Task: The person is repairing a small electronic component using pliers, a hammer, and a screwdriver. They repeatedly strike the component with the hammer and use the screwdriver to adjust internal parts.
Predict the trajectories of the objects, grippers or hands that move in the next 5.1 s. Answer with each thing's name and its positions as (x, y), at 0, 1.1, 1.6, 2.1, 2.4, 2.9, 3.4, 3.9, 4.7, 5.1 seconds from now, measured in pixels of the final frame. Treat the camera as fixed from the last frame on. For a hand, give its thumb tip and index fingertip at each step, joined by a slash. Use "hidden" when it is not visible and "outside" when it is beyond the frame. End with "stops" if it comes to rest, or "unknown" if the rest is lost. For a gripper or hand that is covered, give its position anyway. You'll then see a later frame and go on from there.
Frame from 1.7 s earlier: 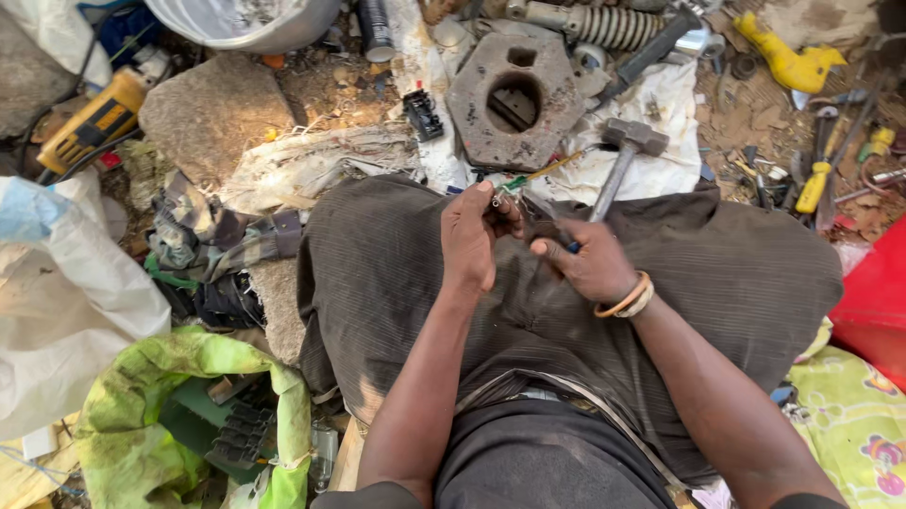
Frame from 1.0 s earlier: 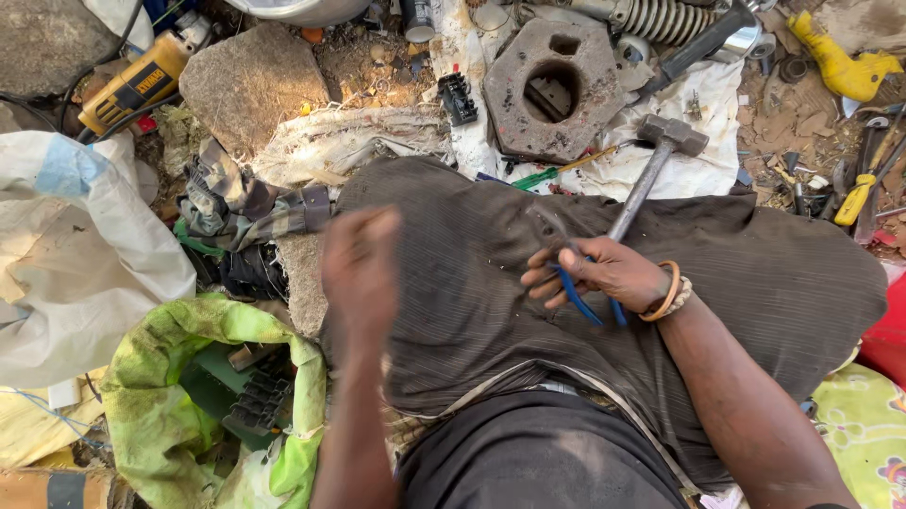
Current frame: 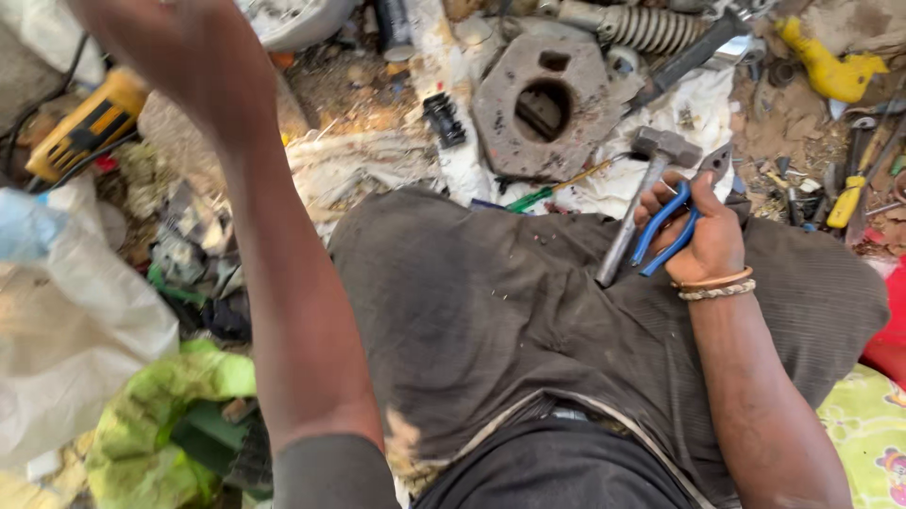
blue-handled pliers: (687, 209) (724, 172) (724, 149) stops
screwdriver with green handle and yellow shaft: (563, 185) (563, 185) (563, 185) (573, 173) (672, 143) (720, 160) (602, 114) (601, 212) (552, 217) (599, 210)
small metal switch mechanism: hidden hidden hidden hidden hidden hidden (532, 136) (516, 129) (505, 124) (495, 122)
left hand: outside (460, 91)/(450, 78) (501, 118)/(512, 137) (483, 449)/(465, 444) (479, 402)/(469, 387) (480, 161)/(490, 148) (528, 143)/(535, 102) (498, 124)/(516, 92) (485, 124)/(499, 99) (479, 124)/(494, 93)
right hand: (709, 169)/(670, 177) (698, 105)/(716, 111) (564, 161)/(573, 145) (549, 205)/(533, 195) (638, 137)/(659, 132) (681, 161)/(684, 146) (580, 170)/(583, 168) (614, 254)/(624, 223) (589, 262)/(564, 247) (637, 253)/(626, 231)

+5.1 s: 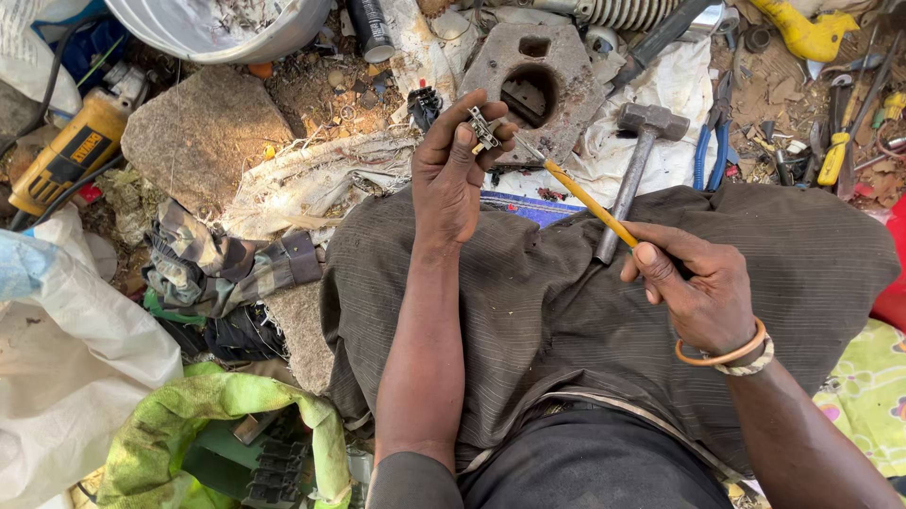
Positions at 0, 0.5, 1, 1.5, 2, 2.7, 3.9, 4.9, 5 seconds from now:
screwdriver with green handle and yellow shaft: (597, 211) (589, 211) (599, 201) (602, 199) (554, 207) (564, 184) (566, 199) (578, 192) (587, 186)
small metal switch mechanism: (483, 131) (495, 133) (492, 128) (478, 141) (465, 153) (490, 123) (500, 133) (507, 127) (513, 120)
left hand: (467, 134)/(479, 101) (481, 135)/(492, 101) (503, 147)/(480, 96) (495, 132)/(509, 123) (438, 113)/(465, 138) (473, 119)/(483, 101) (480, 123)/(510, 128) (479, 126)/(520, 123) (490, 132)/(522, 117)
right hand: (640, 253)/(627, 230) (631, 246)/(615, 226) (624, 245)/(631, 209) (631, 234)/(632, 199) (578, 247)/(582, 218) (589, 231)/(602, 200) (587, 241)/(599, 210) (610, 223)/(589, 238) (620, 221)/(599, 242)

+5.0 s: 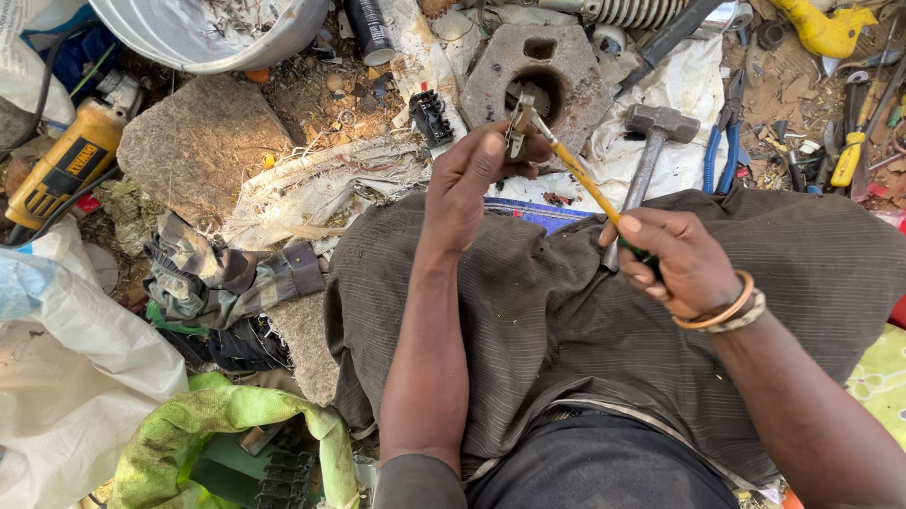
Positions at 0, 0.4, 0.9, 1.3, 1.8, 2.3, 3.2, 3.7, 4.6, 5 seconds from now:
blue-handled pliers: (725, 131) (725, 131) (725, 131) (725, 131) (725, 131) (725, 131) (772, 88) (628, 152) (601, 170) (619, 170)
screwdriver with green handle and yellow shaft: (595, 192) (608, 227) (619, 239) (577, 264) (568, 271) (542, 240) (545, 165) (541, 141) (507, 209) (526, 196)
small metal switch mechanism: (518, 127) (507, 179) (520, 207) (508, 203) (537, 191) (520, 153) (574, 140) (566, 137) (548, 152) (574, 143)
left hand: (494, 142)/(527, 123) (506, 208)/(529, 144) (528, 239)/(512, 194) (523, 238)/(489, 188) (548, 216)/(531, 167) (533, 178)/(501, 120) (573, 163)/(568, 120) (557, 164)/(543, 130) (507, 223)/(492, 230) (536, 204)/(511, 228)
right hand: (629, 227)/(607, 248) (654, 239)/(629, 271) (663, 248)/(644, 276) (620, 289)/(600, 314) (599, 295)/(570, 317) (676, 152)/(676, 124) (747, 93)/(723, 95) (623, 161)/(624, 127) (590, 190)/(613, 164) (583, 209)/(609, 207)

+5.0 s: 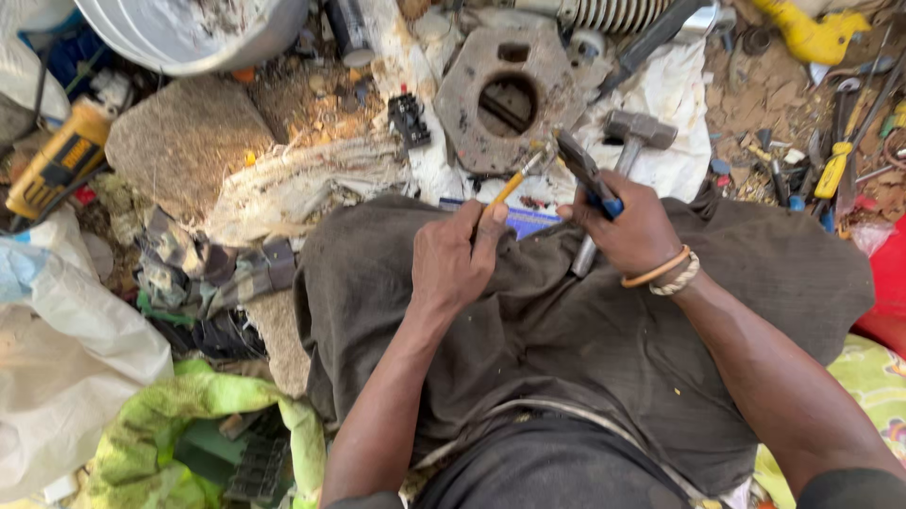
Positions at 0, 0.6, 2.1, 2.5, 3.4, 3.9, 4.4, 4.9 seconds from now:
blue-handled pliers: (592, 180) (608, 219) (588, 228) (575, 238) (558, 218) (577, 226) (640, 178) (691, 139)
screwdriver with green handle and yellow shaft: (495, 202) (545, 191) (524, 179) (535, 156) (486, 204) (113, 227) (465, 208) (454, 339)
small metal switch mechanism: (545, 153) (577, 162) (561, 172) (552, 169) (532, 161) hidden hidden hidden
left hand: (503, 210)/(483, 233) (531, 208)/(519, 237) (504, 198)/(476, 219) (498, 186)/(498, 209) (515, 175)/(509, 155) (223, 44)/(214, 47) (501, 193)/(494, 171) (484, 305)/(479, 303)
right hand: (556, 217)/(583, 215) (579, 250)/(574, 257) (577, 242)/(553, 247) (552, 248)/(530, 244) (545, 227)/(524, 216) (577, 225)/(541, 227) (649, 115)/(680, 87) (539, 272)/(533, 258)

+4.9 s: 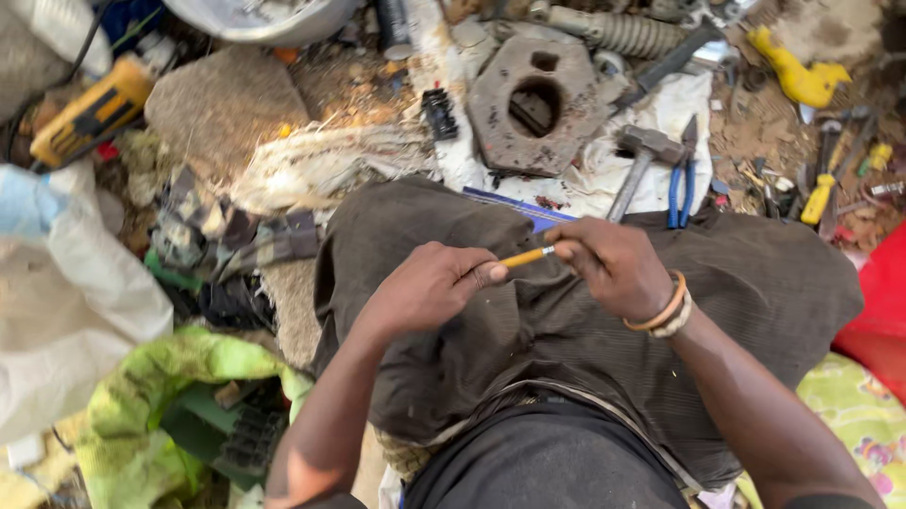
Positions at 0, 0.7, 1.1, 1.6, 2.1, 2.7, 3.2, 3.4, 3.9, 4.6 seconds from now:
screwdriver with green handle and yellow shaft: (507, 263) (419, 335) (382, 259) (398, 51) (439, 70) stops
black electrical component with copper coil: (439, 115) (439, 115) (439, 115) (439, 115) (425, 86) (523, 135) (528, 153) (527, 153) (543, 137) (544, 140)
left hand: (506, 272)/(497, 274) (459, 322)/(453, 323) (434, 262)/(440, 257) (400, 90)/(387, 88) (434, 93)/(430, 107) (488, 116)/(513, 117) (516, 133)/(510, 119) (526, 146)/(519, 117) (537, 145)/(520, 118) (538, 160)/(538, 131)
right hand: (557, 248)/(551, 235) (617, 165)/(614, 153) (609, 165)/(608, 159) (638, 159)/(644, 153) (635, 143)/(646, 139) (630, 149)/(638, 152) (614, 191)/(651, 149) (610, 191)/(646, 142) (587, 157)/(603, 125) (573, 155)/(584, 131)

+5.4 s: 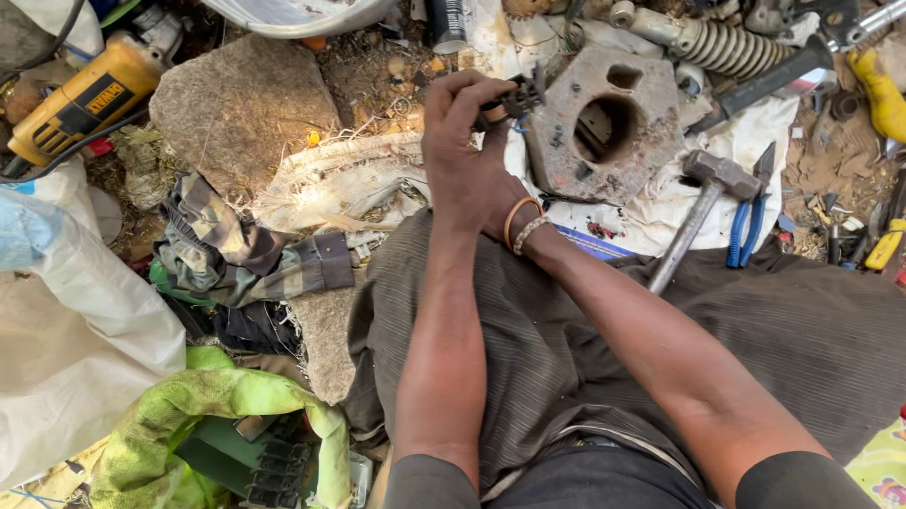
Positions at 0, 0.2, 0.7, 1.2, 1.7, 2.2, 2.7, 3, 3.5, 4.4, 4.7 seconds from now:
screwdriver with green handle and yellow shaft: hidden hidden hidden (683, 196) (719, 251) (735, 251) (752, 252) (756, 241) (756, 231) (750, 226) (749, 222)
black electrical component with copper coil: (510, 103) (508, 94) (512, 98) (568, 99) (605, 176) (603, 175) (618, 168) stops
left hand: (509, 119)/(510, 87) (492, 112)/(501, 85) (504, 101)/(498, 104) (554, 112)/(552, 126) (608, 175)/(590, 162) (604, 197)/(607, 162) (626, 192)/(608, 152) (613, 186)/(613, 150) (627, 185)/(614, 158) (632, 185)/(615, 157) (631, 187)/(617, 150)
right hand: (449, 205)/(457, 191) (432, 195)/(438, 174) (460, 147)/(464, 130) (704, 235)/(707, 229) (717, 288)/(746, 277) (725, 278)/(745, 266) (731, 281)/(752, 267) (737, 275)/(757, 256) (737, 269)/(754, 248) (749, 265)/(749, 249) (744, 259)/(756, 228)

